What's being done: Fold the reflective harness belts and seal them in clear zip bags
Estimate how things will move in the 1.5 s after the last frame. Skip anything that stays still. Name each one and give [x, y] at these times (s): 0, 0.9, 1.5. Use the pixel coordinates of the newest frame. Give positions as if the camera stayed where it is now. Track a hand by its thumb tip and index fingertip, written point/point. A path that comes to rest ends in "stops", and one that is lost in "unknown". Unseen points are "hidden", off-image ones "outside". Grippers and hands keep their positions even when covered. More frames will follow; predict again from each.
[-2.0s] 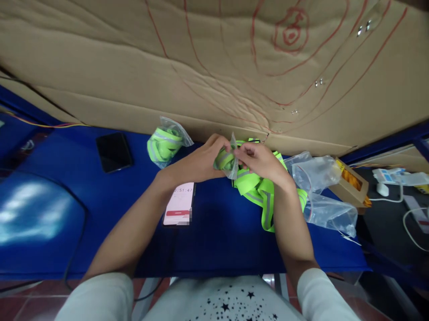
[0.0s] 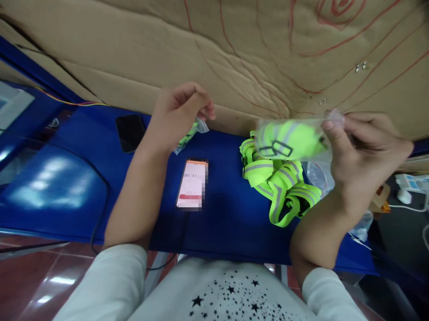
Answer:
neon reflective harness belt: [188, 135] [194, 123] [235, 159]
clear zip bag: [298, 140] [336, 160] [336, 160]
clear zip bag: [191, 134] [195, 121] [236, 152]
left hand: [209, 98]/[212, 110] [212, 134]/[199, 117] [242, 152]/[237, 140]

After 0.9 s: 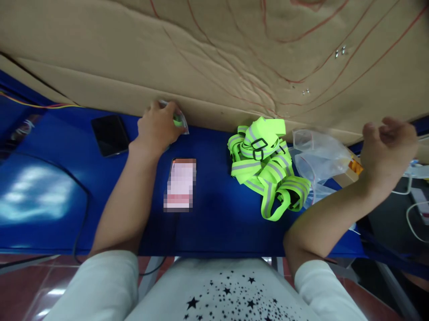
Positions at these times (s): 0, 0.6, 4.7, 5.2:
neon reflective harness belt: [285, 192] [285, 192] [285, 192] [293, 189]
neon reflective harness belt: [176, 121] [220, 156] [279, 156] [279, 156]
clear zip bag: [177, 119] [221, 149] [319, 157] [319, 157]
clear zip bag: [323, 196] [323, 196] [323, 196] [400, 202]
left hand: [196, 132]/[181, 115] [225, 149]/[221, 137] unknown

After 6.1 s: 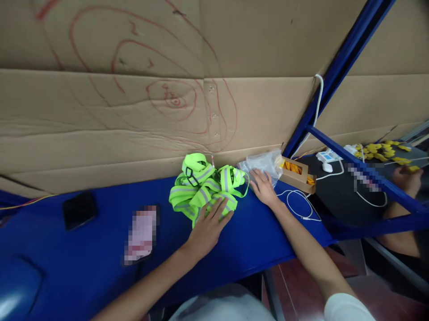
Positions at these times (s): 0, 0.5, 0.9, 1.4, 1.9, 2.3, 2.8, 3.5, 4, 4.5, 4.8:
neon reflective harness belt: [216, 207] [214, 215] [212, 216] [212, 216] [212, 216] [212, 216] [212, 216] [212, 214] [215, 209] [206, 233] [196, 220]
left hand: [217, 224]/[233, 211] [201, 216]/[204, 201] [168, 204]/[173, 191] [170, 207]/[173, 192] [177, 211]/[175, 193] [181, 215]/[188, 199] [180, 216]/[188, 201] [196, 236]/[197, 234] [191, 227]/[193, 212] [183, 238]/[200, 220] [181, 229]/[188, 217]
right hand: [251, 181]/[248, 173] [227, 187]/[224, 185] [230, 188]/[227, 189] [229, 189]/[227, 189] [230, 188]/[228, 190] [230, 188]/[228, 190] [230, 188]/[228, 190] [208, 224]/[205, 206] [224, 192]/[223, 189] [197, 233]/[191, 210] [203, 235]/[202, 205]

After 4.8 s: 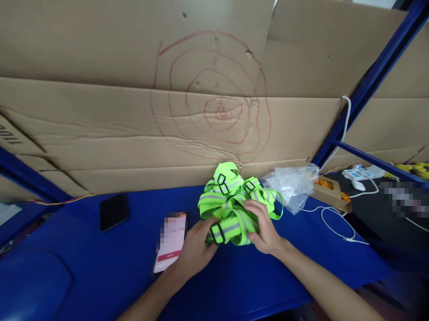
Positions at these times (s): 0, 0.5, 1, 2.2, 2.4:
neon reflective harness belt: [231, 227] [223, 223] [223, 222] [235, 229] [233, 221]
left hand: [215, 236]/[222, 223] [219, 220]/[220, 217] [204, 221]/[219, 208] [230, 237]/[227, 212] [226, 225]/[223, 214]
right hand: [247, 240]/[243, 208] [233, 233]/[233, 207] [242, 231]/[231, 226] [241, 220]/[235, 213] [251, 208]/[248, 196]

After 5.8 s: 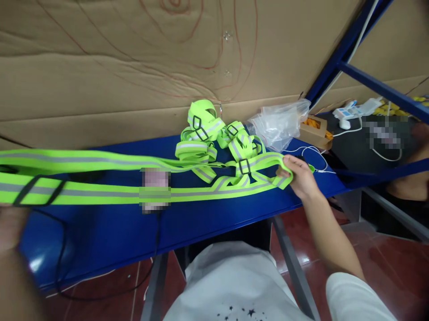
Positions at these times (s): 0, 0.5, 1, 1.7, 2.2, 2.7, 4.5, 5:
neon reflective harness belt: [181, 177] [187, 180] [212, 190] [224, 188] [231, 188] [232, 185] [210, 141] [211, 156]
right hand: [280, 160]/[283, 168] [290, 148]/[285, 148] [244, 189]/[233, 178] [252, 184]/[233, 182] [248, 186]/[247, 187] [258, 182]/[251, 181] [399, 110]/[375, 124] unknown

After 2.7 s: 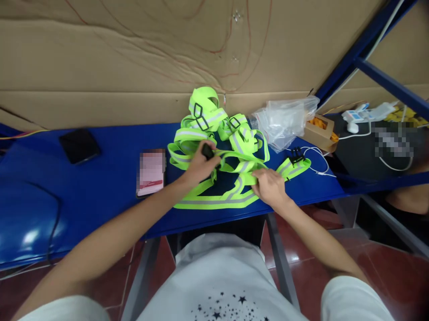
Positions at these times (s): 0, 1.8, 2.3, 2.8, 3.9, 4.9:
neon reflective harness belt: [228, 178] [211, 132] [210, 148] [210, 174] stops
right hand: [255, 178]/[248, 177] [415, 116]/[385, 129] unknown

